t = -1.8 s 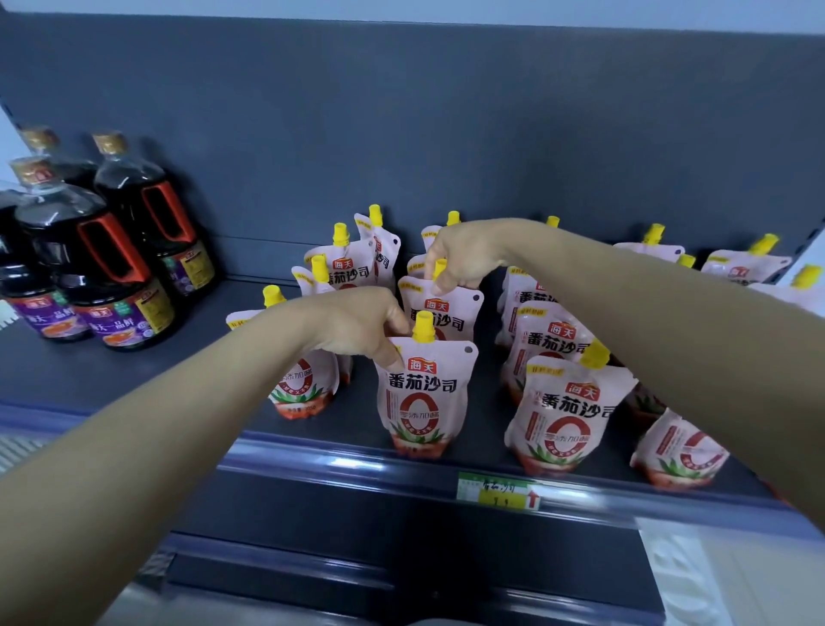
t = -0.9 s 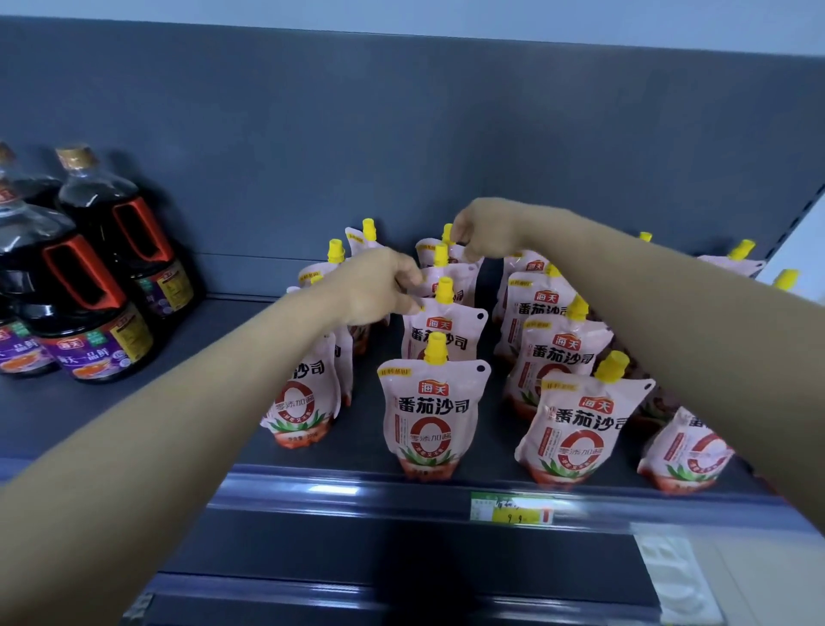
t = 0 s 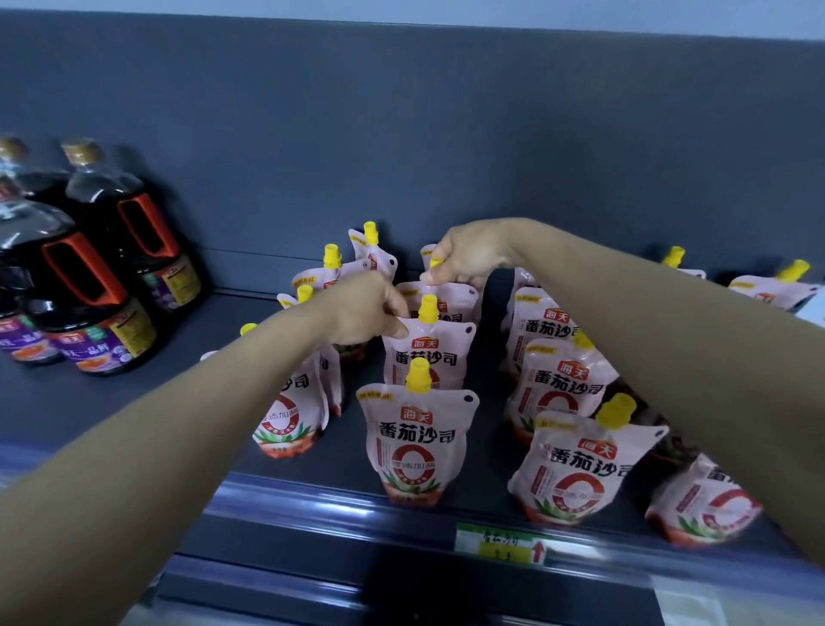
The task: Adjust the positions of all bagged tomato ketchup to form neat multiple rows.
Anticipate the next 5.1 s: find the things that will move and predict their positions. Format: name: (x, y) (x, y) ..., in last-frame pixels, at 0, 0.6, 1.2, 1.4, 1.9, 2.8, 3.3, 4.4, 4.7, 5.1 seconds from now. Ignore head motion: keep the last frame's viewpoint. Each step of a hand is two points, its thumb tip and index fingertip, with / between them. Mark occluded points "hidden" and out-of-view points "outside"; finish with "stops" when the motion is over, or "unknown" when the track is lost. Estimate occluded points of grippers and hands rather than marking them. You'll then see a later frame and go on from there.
pink ketchup pouch with yellow cap: (441, 301) (425, 303) (431, 307) (432, 307) (422, 312) stops
pink ketchup pouch with yellow cap: (429, 256) (429, 256) (446, 264) (442, 260) (410, 268) stops
pink ketchup pouch with yellow cap: (287, 407) (287, 407) (287, 407) (287, 407) (287, 407) (291, 394) (277, 416) (259, 422) stops
pink ketchup pouch with yellow cap: (327, 364) (327, 364) (327, 364) (327, 364) (327, 364) (338, 332) (324, 334) (312, 343) (309, 343) (292, 344)
pink ketchup pouch with yellow cap: (322, 278) (322, 278) (322, 278) (322, 278) (322, 278) hidden hidden (301, 289) (285, 288) (275, 287)
left hand: (407, 331)/(406, 335) (403, 288)/(408, 287) (404, 293)/(397, 297) (407, 293)/(401, 297) (392, 267)/(398, 268) (246, 375)/(237, 377) (237, 387)/(243, 389) (275, 321)/(266, 325) (275, 323)/(262, 327) (277, 308)/(258, 327)
right hand: (420, 279)/(439, 284) (430, 246)/(435, 253) (446, 246)/(446, 243) (446, 242)/(440, 238) (437, 224)/(432, 204) (292, 321)/(309, 317) (280, 320)/(290, 317) (320, 270)/(330, 263) (307, 271)/(315, 265) (295, 262)/(309, 264)

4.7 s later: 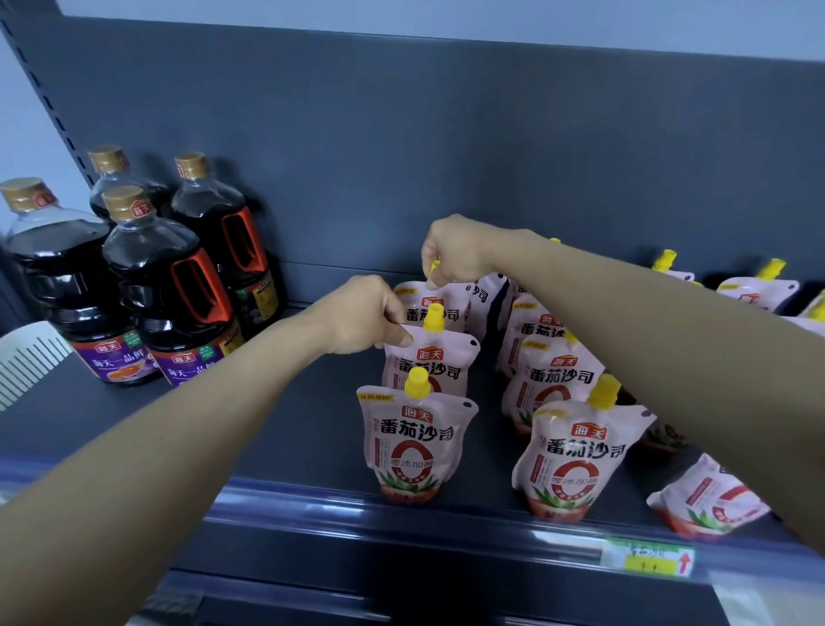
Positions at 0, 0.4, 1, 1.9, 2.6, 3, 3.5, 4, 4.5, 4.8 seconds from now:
pink ketchup pouch with yellow cap: (485, 297) (485, 297) (472, 273) (445, 266) (437, 265) stops
left hand: (410, 340)/(396, 344) (425, 325)/(406, 345) (410, 290)/(411, 294) (413, 303)/(407, 307) (414, 280)/(411, 277) (405, 418)/(413, 405) (408, 406)/(420, 402) (395, 327)/(389, 315) (404, 337)/(399, 341) (407, 308)/(395, 312)
right hand: (428, 286)/(431, 280) (421, 278)/(428, 279) (466, 249)/(477, 250) (448, 238)/(445, 222) (467, 245)/(455, 244) (424, 340)/(439, 333) (417, 332)/(441, 330) (473, 261)/(478, 255) (448, 291)/(443, 284) (459, 281)/(451, 274)

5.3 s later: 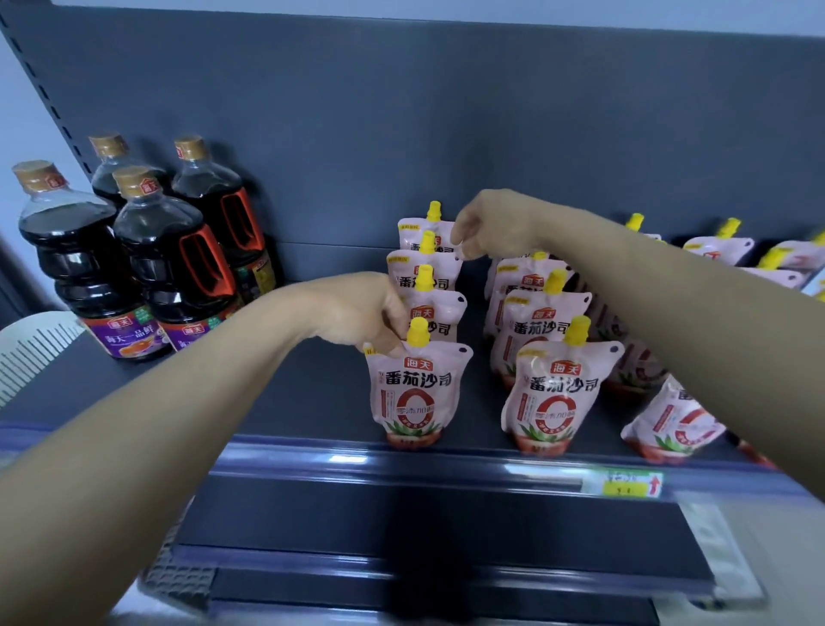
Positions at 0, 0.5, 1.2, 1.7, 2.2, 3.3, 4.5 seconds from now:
pink ketchup pouch with yellow cap: (554, 394) (554, 394) (579, 398) (642, 406) stops
pink ketchup pouch with yellow cap: (536, 325) (536, 325) (546, 315) (524, 308) stops
pink ketchup pouch with yellow cap: (416, 391) (432, 381) stops
pink ketchup pouch with yellow cap: (677, 421) (677, 421) (677, 421) (693, 403) (684, 405) (698, 408) (733, 418)
pink ketchup pouch with yellow cap: (661, 343) (661, 343) (661, 343) (690, 326) (670, 323) (716, 324) hidden
pink ketchup pouch with yellow cap: (788, 423) (788, 423) (788, 423) (788, 423) (788, 423) (788, 423) (795, 406)
left hand: (404, 353)/(404, 352) (546, 344)/(548, 323) (554, 358)/(550, 363) (701, 369)/(693, 364) (694, 370)/(659, 367) (694, 373)/(683, 373) outside/(824, 357)
right hand: (457, 251)/(453, 243) (570, 263)/(560, 258) (583, 310)/(599, 314) (701, 306)/(694, 301) (693, 322)/(706, 321) (744, 378)/(789, 383) outside

